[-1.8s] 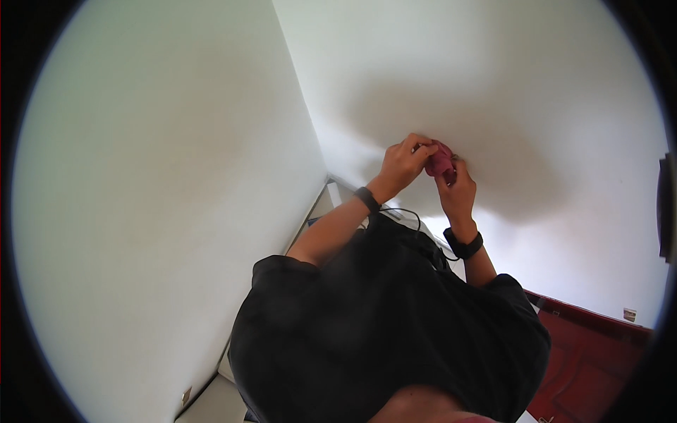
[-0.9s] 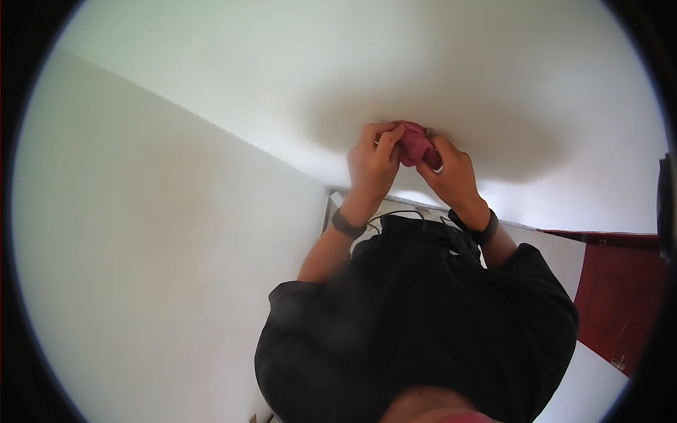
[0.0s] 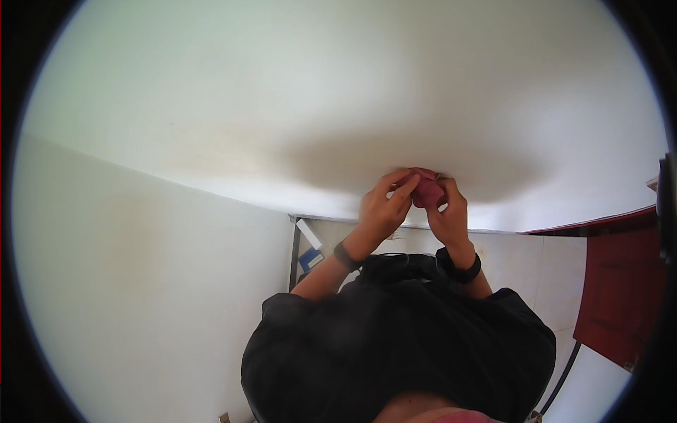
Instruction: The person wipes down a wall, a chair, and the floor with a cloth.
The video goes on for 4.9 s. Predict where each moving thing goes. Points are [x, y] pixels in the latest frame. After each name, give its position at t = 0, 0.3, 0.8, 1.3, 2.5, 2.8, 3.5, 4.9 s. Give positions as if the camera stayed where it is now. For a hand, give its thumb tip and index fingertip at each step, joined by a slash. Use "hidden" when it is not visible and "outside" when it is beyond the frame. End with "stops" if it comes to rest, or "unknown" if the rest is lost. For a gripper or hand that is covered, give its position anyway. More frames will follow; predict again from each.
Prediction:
pink cloth: [426, 188] [426, 161] [474, 183] [466, 168] [468, 147] [495, 160] [505, 151] [450, 170]
left hand: [408, 190]/[417, 177] [406, 165]/[405, 145] [459, 181]/[463, 169] [444, 165]/[452, 154] [444, 150]/[448, 129] [478, 159]/[487, 145] [483, 143]/[497, 129] [435, 170]/[438, 156]
right hand: [426, 195]/[433, 180] [432, 171]/[440, 151] [467, 188]/[476, 178] [461, 172]/[474, 162] [464, 158]/[481, 133] [490, 164]/[495, 157] [494, 157]/[508, 147] [454, 176]/[456, 160]

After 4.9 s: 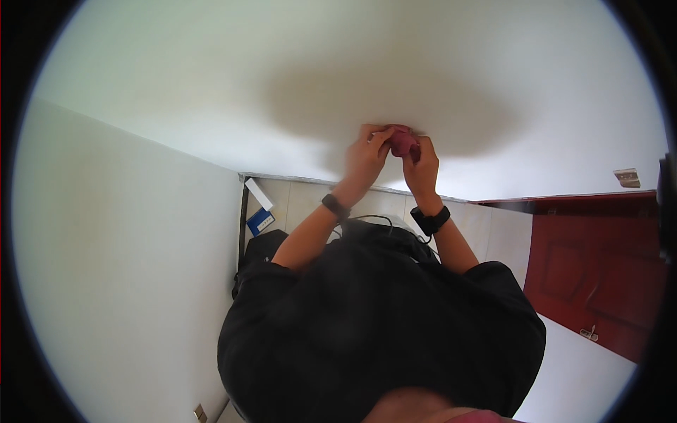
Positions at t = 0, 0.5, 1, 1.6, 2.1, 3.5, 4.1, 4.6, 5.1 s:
pink cloth: [403, 142] [463, 137] [411, 149] [491, 126] [495, 163] [501, 150] [508, 169] [569, 135] [480, 164]
left hand: [389, 141]/[394, 129] [441, 132]/[452, 120] [395, 146]/[401, 134] [476, 120]/[486, 109] [483, 157]/[494, 150] [484, 142]/[500, 135] [500, 164]/[507, 158] [555, 127]/[576, 121] [469, 160]/[474, 151]
right hand: [406, 147]/[410, 133] [458, 140]/[468, 133] [411, 151]/[417, 142] [488, 132]/[499, 123] [489, 165]/[499, 158] [498, 156]/[508, 145] [505, 171]/[510, 163] [561, 143]/[574, 133] [483, 168]/[488, 158]

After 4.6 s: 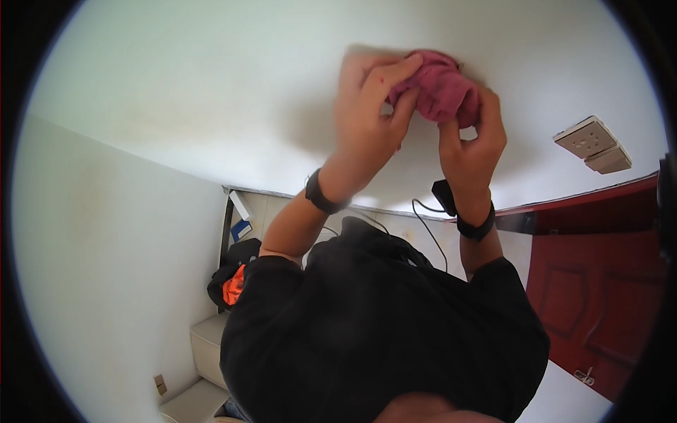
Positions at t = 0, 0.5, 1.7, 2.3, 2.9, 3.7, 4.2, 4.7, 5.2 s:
pink cloth: [438, 89] [391, 165] [440, 159] [316, 229] [245, 312] [239, 360] [227, 356] [231, 347] [215, 336]
left hand: [410, 85]/[418, 61] [378, 161]/[379, 151] [418, 159]/[421, 145] [319, 236]/[308, 220] [246, 315]/[240, 305] [243, 361]/[240, 362] [230, 359]/[224, 359] [233, 352]/[229, 349] [216, 340]/[214, 340]
right hand: [441, 107]/[455, 86] [400, 170]/[401, 157] [441, 161]/[447, 153] [321, 233]/[323, 224] [247, 315]/[240, 306] [236, 358]/[235, 354] [229, 356]/[227, 351] [233, 347]/[232, 343] [217, 335]/[215, 331]

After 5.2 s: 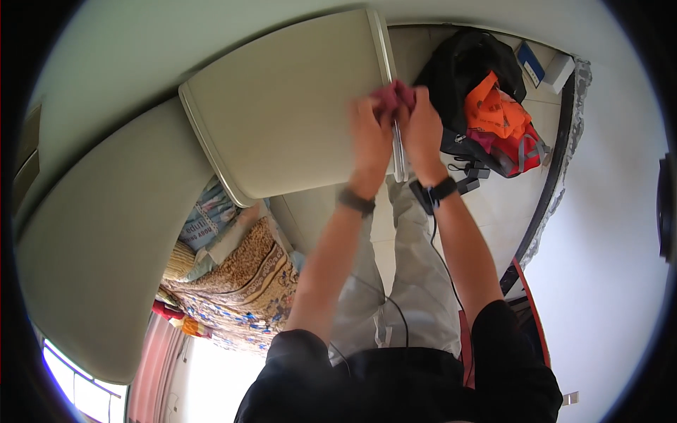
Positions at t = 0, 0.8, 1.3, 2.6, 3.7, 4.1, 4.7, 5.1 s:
pink cloth: [394, 100] [391, 71] [403, 175] [232, 160] [237, 177] [299, 111] [274, 130] [385, 136]
left hand: [386, 108]/[378, 100] [381, 79]/[371, 67] [395, 184]/[389, 174] [231, 168]/[221, 156] [236, 183]/[229, 170] [287, 120]/[284, 102] [271, 138]/[263, 123] [373, 146]/[371, 127]
right hand: [402, 104]/[410, 95] [402, 76]/[415, 66] [410, 178]/[418, 165] [237, 160]/[238, 152] [245, 179]/[247, 172] [297, 121]/[306, 109] [284, 134]/[286, 122] [391, 147]/[397, 130]

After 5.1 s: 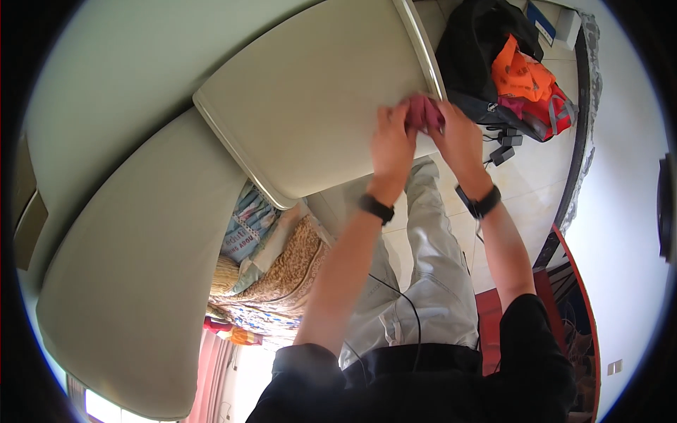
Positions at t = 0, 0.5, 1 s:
pink cloth: [422, 113] [428, 46] [451, 136]
left hand: [411, 126]/[406, 105] [426, 58]/[415, 37] [446, 147]/[440, 128]
right hand: [429, 123]/[433, 105] [440, 59]/[444, 42] [457, 147]/[463, 131]

